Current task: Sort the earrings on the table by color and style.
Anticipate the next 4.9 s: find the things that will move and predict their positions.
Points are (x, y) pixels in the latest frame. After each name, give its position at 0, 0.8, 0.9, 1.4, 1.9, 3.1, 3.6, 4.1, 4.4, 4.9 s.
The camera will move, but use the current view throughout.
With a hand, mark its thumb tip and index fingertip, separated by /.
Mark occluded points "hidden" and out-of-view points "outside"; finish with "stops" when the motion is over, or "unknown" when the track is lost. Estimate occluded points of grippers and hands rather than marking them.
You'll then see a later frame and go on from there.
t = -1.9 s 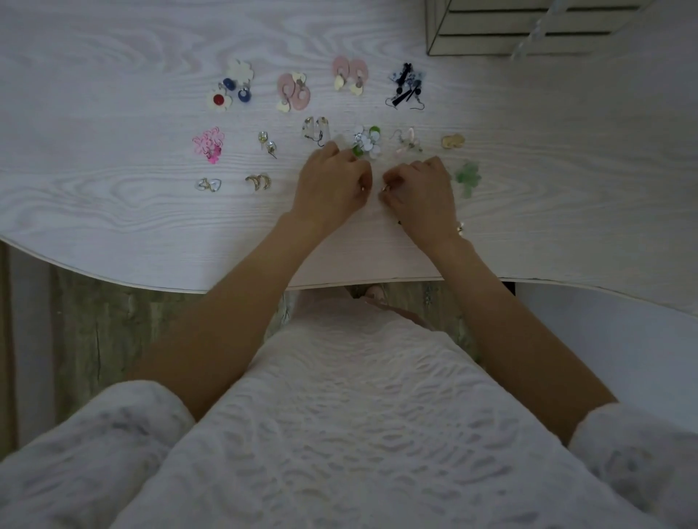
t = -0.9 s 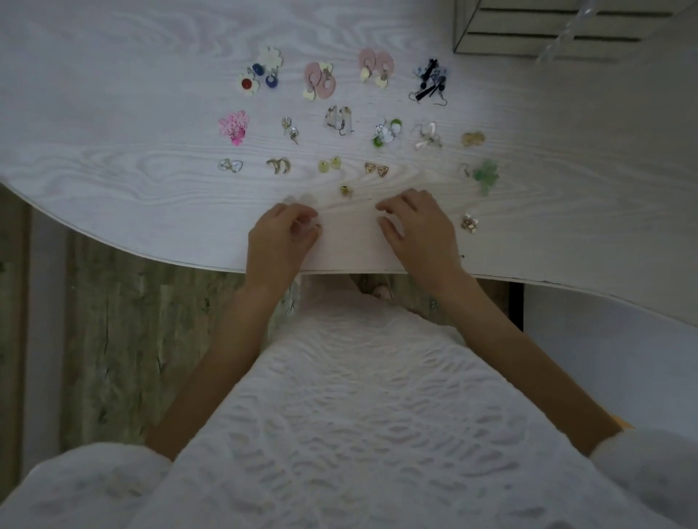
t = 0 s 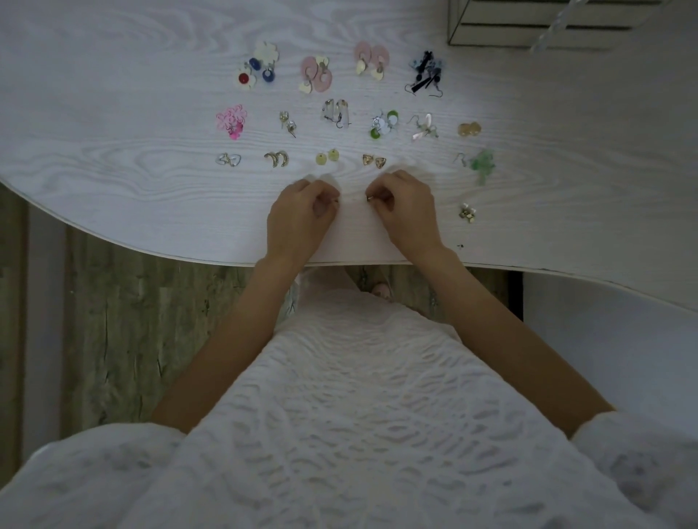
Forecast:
gold ball stud earrings: (353, 200) (372, 198) (367, 198) (346, 199) (346, 199) (346, 199) (346, 199) (390, 202) (431, 190) (433, 193)
black and gold stud earrings: (409, 202) (409, 202) (409, 202) (409, 202) (405, 201) (415, 158) (410, 162) stops
left hand: (335, 203)/(334, 195) (366, 200)/(357, 196) (363, 198)/(353, 197) (335, 202)/(338, 188) (385, 204)/(383, 197) (410, 154)/(405, 145) (309, 214)/(305, 184) (376, 205)/(379, 200) (421, 191)/(421, 188) (423, 194)/(427, 185)
right hand: (374, 200)/(370, 196) (381, 199)/(379, 190) (385, 199)/(381, 191) (439, 198)/(431, 189) (408, 204)/(413, 197) (415, 166)/(416, 158) (371, 203)/(367, 185) (403, 204)/(405, 205) (442, 188)/(443, 188) (446, 194)/(439, 188)

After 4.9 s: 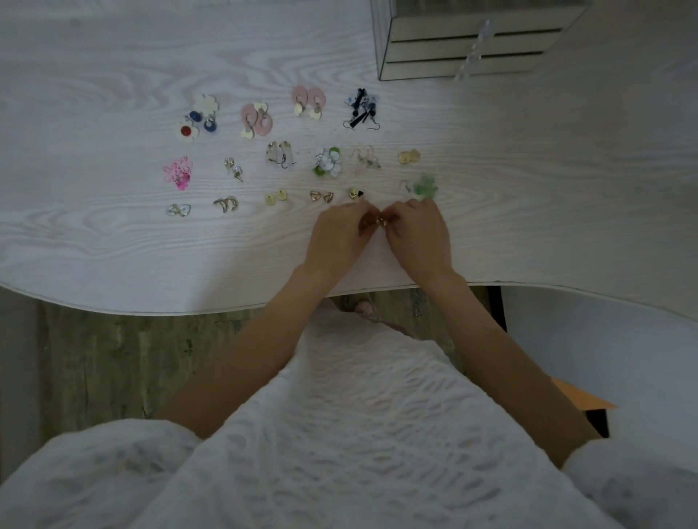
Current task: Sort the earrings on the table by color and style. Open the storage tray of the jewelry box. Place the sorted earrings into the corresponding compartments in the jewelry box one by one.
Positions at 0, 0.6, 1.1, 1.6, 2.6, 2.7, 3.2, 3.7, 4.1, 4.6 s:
compartment tray with crystal knob: (480, 13) (480, 13) outside (495, 30) (542, 157) stops
pearl and gold cluster earrings: (419, 236) (419, 236) (419, 236) (419, 236) (419, 236) (419, 236) (419, 236) (429, 221) (480, 177) (476, 179)
left hand: (373, 223)/(376, 214) (368, 167)/(372, 159) (406, 45)/(385, 10) (415, 45)/(383, 21) (465, 176)/(461, 160) (460, 164)/(456, 151) (386, 229)/(389, 208) (425, 221)/(422, 218) (472, 174)/(477, 165) (402, 169)/(407, 161)
right hand: (395, 220)/(388, 215) (427, 195)/(419, 188) (482, 28)/(487, 41) (488, 87)/(501, 87) (525, 219)/(548, 201) (522, 222)/(536, 200) (416, 238)/(423, 217) (428, 223)/(430, 220) (480, 181)/(480, 172) (441, 204)/(440, 186)

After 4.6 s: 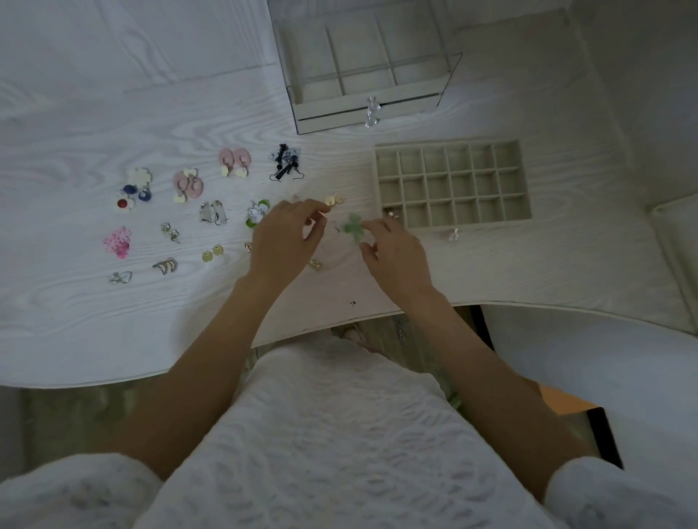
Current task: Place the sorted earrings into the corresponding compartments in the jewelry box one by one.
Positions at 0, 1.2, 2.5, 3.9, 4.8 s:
green flower earrings: (353, 227) (392, 175) (386, 189) stops
left hand: (319, 215)/(324, 207) (382, 176)/(385, 163) (289, 217)/(289, 199) (329, 175)/(336, 168) (310, 269)/(313, 258)
right hand: (365, 240)/(362, 223) (397, 183)/(403, 179) (348, 210)/(337, 192) (376, 180)/(373, 170) (323, 269)/(325, 256)

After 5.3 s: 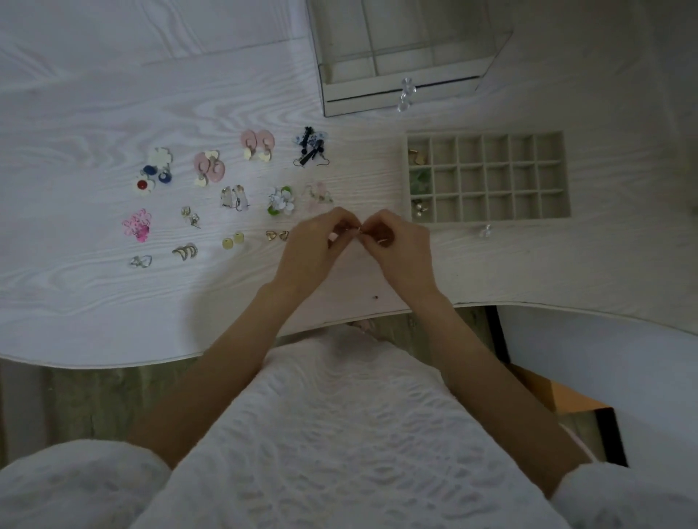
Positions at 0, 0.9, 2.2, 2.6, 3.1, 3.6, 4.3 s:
gold ball stud earrings: (360, 229) hidden (442, 157) stops
black and gold stud earrings: hidden hidden (413, 181) (442, 178) stops
left hand: (354, 230)/(355, 226) (394, 151)/(398, 143) (403, 180)/(395, 182) (439, 173)/(439, 166) (328, 199)/(331, 198) (308, 199)/(301, 189) (315, 196)/(308, 193)
right hand: (360, 234)/(363, 233) (435, 161)/(426, 156) (429, 186)/(427, 181) (450, 181)/(448, 170) (393, 211)/(387, 201) (322, 202)/(320, 178) (331, 199)/(330, 191)

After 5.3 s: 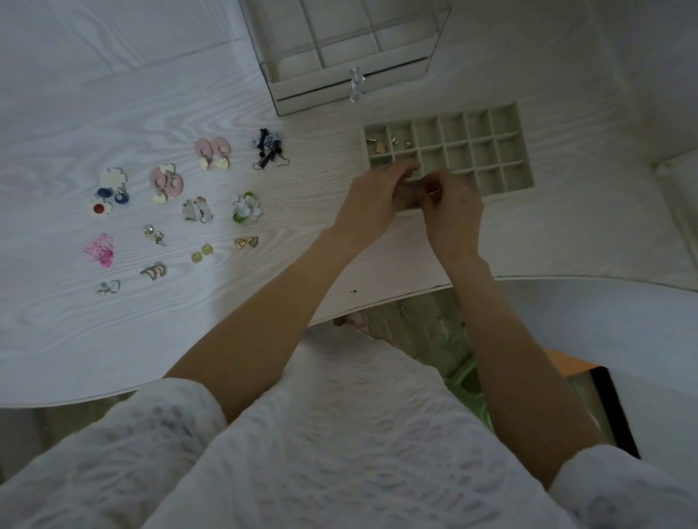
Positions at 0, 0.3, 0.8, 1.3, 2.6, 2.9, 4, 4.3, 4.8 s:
gold heart earrings: (246, 242) (246, 242) (246, 242) (246, 242) (246, 242) (250, 242) (264, 239) (309, 241) (435, 160)
white and green bead earrings: (246, 206) (248, 205) (251, 204) (293, 191) (437, 189) stops
left hand: (404, 190)/(413, 166) (282, 206)/(281, 189) (239, 207)/(236, 192) (284, 197)/(282, 181) (423, 178)/(431, 171) (283, 226)/(286, 222) (258, 243)/(247, 243) (299, 233)/(297, 229) (426, 158)/(424, 151)
right hand: (426, 192)/(421, 183) (325, 212)/(318, 199) (257, 213)/(255, 197) (289, 200)/(292, 180) (453, 182)/(449, 170) (341, 216)/(334, 202) (269, 246)/(276, 241) (312, 246)/(318, 236) (442, 163)/(440, 156)

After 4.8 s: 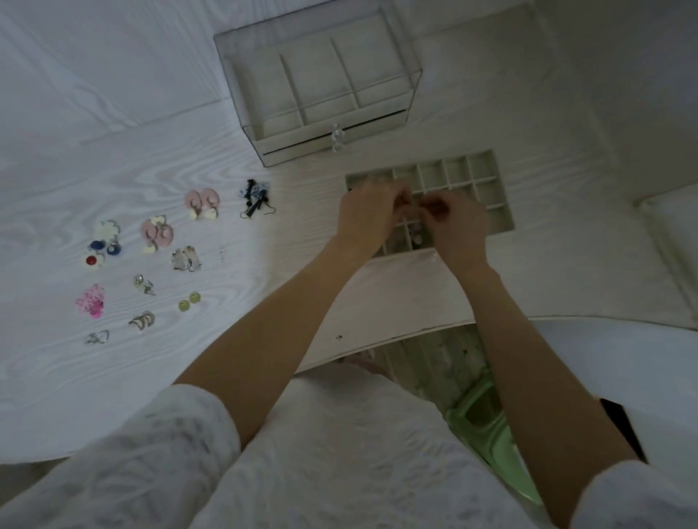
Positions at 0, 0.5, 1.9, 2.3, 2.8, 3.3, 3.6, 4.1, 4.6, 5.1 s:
black bow earrings: (255, 197) (255, 197) (286, 225) (316, 211) (420, 167) (411, 174) (409, 178) stops
pink oval earrings with cream hearts: (202, 203) (202, 203) (202, 203) (202, 203) (202, 203) (202, 203) (202, 203) (202, 203) (203, 206) (257, 228)
left hand: (407, 206)/(405, 198) (412, 203)/(412, 196) (273, 225)/(275, 222) (309, 216)/(312, 208) (407, 175)/(412, 164) (401, 178)/(406, 162) (392, 176)/(404, 161) (252, 222)/(255, 212) (194, 220)/(182, 189) (237, 224)/(234, 229)
right hand: (423, 209)/(421, 202) (421, 212)/(421, 198) (294, 227)/(290, 218) (324, 214)/(319, 201) (418, 175)/(424, 159) (426, 180)/(418, 153) (427, 182)/(418, 157) (308, 215)/(303, 209) (197, 213)/(193, 171) (269, 231)/(271, 226)

